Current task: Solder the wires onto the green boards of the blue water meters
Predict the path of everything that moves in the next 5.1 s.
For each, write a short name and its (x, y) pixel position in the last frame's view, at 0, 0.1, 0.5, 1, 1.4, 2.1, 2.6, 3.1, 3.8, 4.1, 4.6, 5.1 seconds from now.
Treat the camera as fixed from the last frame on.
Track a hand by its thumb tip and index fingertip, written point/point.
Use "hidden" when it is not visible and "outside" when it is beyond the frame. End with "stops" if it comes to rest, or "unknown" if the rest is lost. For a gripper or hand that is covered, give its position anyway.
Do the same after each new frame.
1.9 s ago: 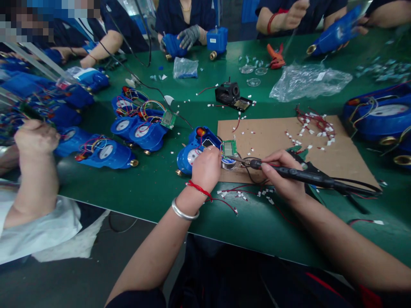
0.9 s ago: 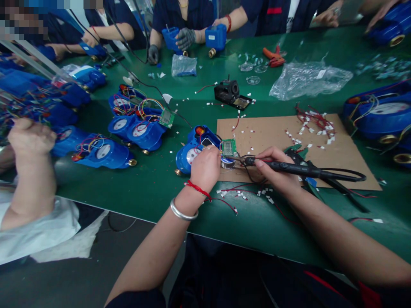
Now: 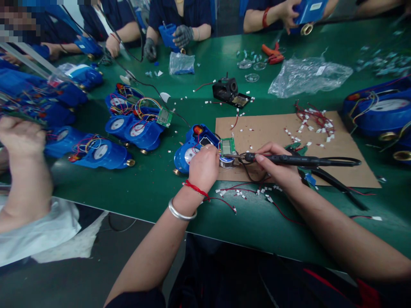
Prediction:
black soldering iron: (286, 160) (286, 160) (286, 161) (284, 167) (285, 167) (284, 168) (283, 168) (296, 162) (300, 152) (296, 157) (281, 171) (278, 172)
right hand: (255, 157)/(258, 157) (256, 157)/(258, 157) (255, 158)/(257, 157) (254, 163)/(255, 162) (255, 164)/(256, 161) (254, 165)/(255, 162) (254, 166)/(254, 162) (268, 156)/(269, 152) (273, 152)/(275, 144) (273, 160)/(273, 151) (258, 173)/(258, 164) (255, 175)/(254, 166)

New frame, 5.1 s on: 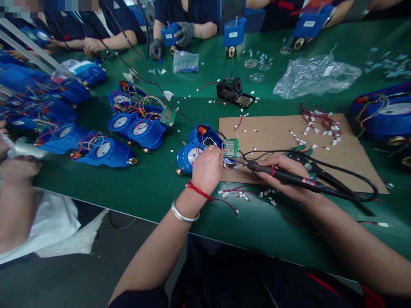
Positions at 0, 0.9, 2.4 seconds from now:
black soldering iron: (284, 175) (292, 172) (249, 82)
left hand: (221, 155)/(223, 160) (221, 156)/(224, 158) (180, 176)/(177, 161)
right hand: (260, 178)/(259, 168) (267, 173)/(267, 165) (238, 82)/(235, 86)

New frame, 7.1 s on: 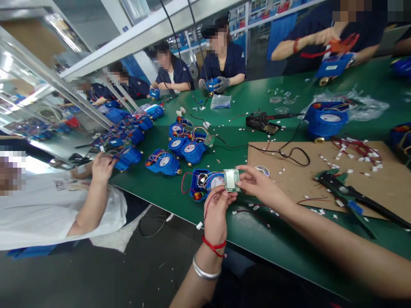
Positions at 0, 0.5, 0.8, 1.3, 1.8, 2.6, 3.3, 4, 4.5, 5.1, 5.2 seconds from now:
black soldering iron: (277, 116) (277, 116) (277, 116) (277, 116) (277, 116) (277, 116) (287, 131) (305, 134) (297, 140) (308, 138) (316, 135)
blue water meter: (207, 185) (206, 190) (209, 178) (226, 169) (222, 171) stops
green circuit board with display: (231, 180) (227, 189) (228, 182) (260, 163) (258, 168) stops
left hand: (229, 192)/(225, 188) (210, 197)/(213, 194) (209, 183)/(213, 179) (232, 172)/(222, 158) (257, 180)/(260, 178) (254, 178)/(258, 182) (251, 176)/(254, 179) stops
right hand: (237, 184)/(235, 171) (234, 190)/(229, 177) (236, 184)/(233, 172) (271, 165)/(262, 155) (268, 165)/(259, 161) (271, 123)/(268, 126) (279, 135)/(281, 131) (298, 131)/(296, 134) (288, 146)/(289, 139) (301, 133)/(300, 135) (307, 132)/(307, 134)

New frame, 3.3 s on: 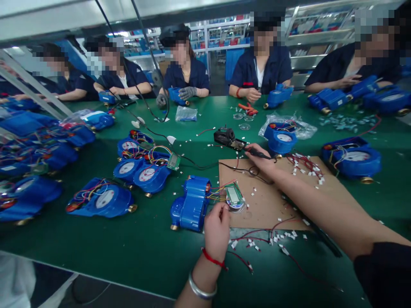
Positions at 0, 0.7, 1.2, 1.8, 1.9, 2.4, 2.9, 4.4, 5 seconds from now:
black soldering iron: (254, 151) (268, 153) (264, 161) (271, 157) (278, 155) (303, 185) (303, 206) (298, 242) (297, 242)
right hand: (248, 155)/(249, 150) (262, 150)/(261, 153) (257, 167)/(257, 160) (265, 153)/(265, 154) (270, 152)/(271, 154) (302, 183)/(295, 187) (289, 204)/(285, 199) (277, 239)/(269, 230) (278, 239)/(269, 231)

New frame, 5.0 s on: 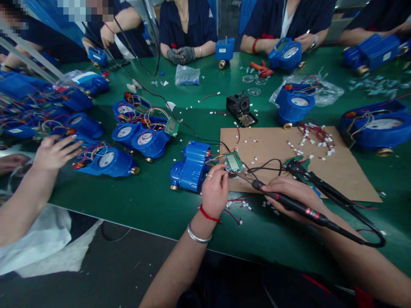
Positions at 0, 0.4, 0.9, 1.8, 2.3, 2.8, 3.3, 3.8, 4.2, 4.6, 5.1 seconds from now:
black soldering iron: (289, 202) (289, 205) (293, 201) (290, 201) (289, 201) (250, 165) (248, 164) (248, 165) (248, 163) (269, 126) (261, 106)
left hand: (226, 176)/(230, 176) (226, 175)/(230, 176) (226, 175)/(230, 176) (225, 175)/(228, 175) (225, 174)/(228, 175) (225, 175)/(228, 174) (239, 196)/(245, 187) (227, 139)/(230, 141) (242, 155)/(250, 152) (249, 188)/(251, 189) (245, 177)/(244, 181)
right hand: (270, 199)/(262, 191) (268, 199)/(259, 193) (273, 199)/(265, 189) (270, 200)/(263, 190) (271, 200)/(265, 191) (238, 171)/(245, 156) (241, 171)/(245, 155) (242, 171)/(246, 154) (242, 171)/(247, 153) (261, 129)/(265, 116) (249, 100)/(246, 103)

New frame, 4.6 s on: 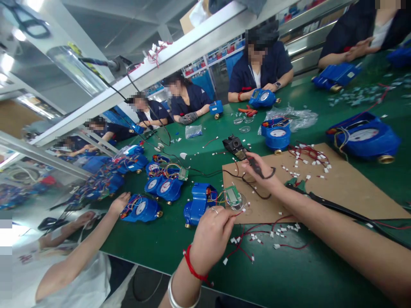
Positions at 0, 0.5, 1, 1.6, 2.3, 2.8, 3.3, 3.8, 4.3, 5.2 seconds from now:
black soldering iron: (252, 161) (246, 144) stops
green and black wire stripper: (302, 188) (304, 193) (307, 198) (328, 203) (253, 208) (273, 205) (280, 228) (281, 228) (278, 228) (289, 212)
left hand: (234, 218)/(237, 219) (229, 210)/(232, 212) (236, 215)/(238, 211) (241, 211)/(244, 213) (241, 210)/(245, 209) (244, 214)/(249, 216) (241, 218)/(246, 221) (240, 221)/(247, 220) (239, 220)/(247, 220) (231, 217)/(234, 212)
right hand: (243, 166)/(245, 155) (236, 142)/(235, 145) (294, 195)/(293, 178) (345, 240)/(306, 206) (260, 226)/(251, 213) (267, 222)/(262, 219) (284, 251)/(274, 255) (285, 252)/(277, 259) (281, 252)/(272, 256) (283, 232)/(274, 229)

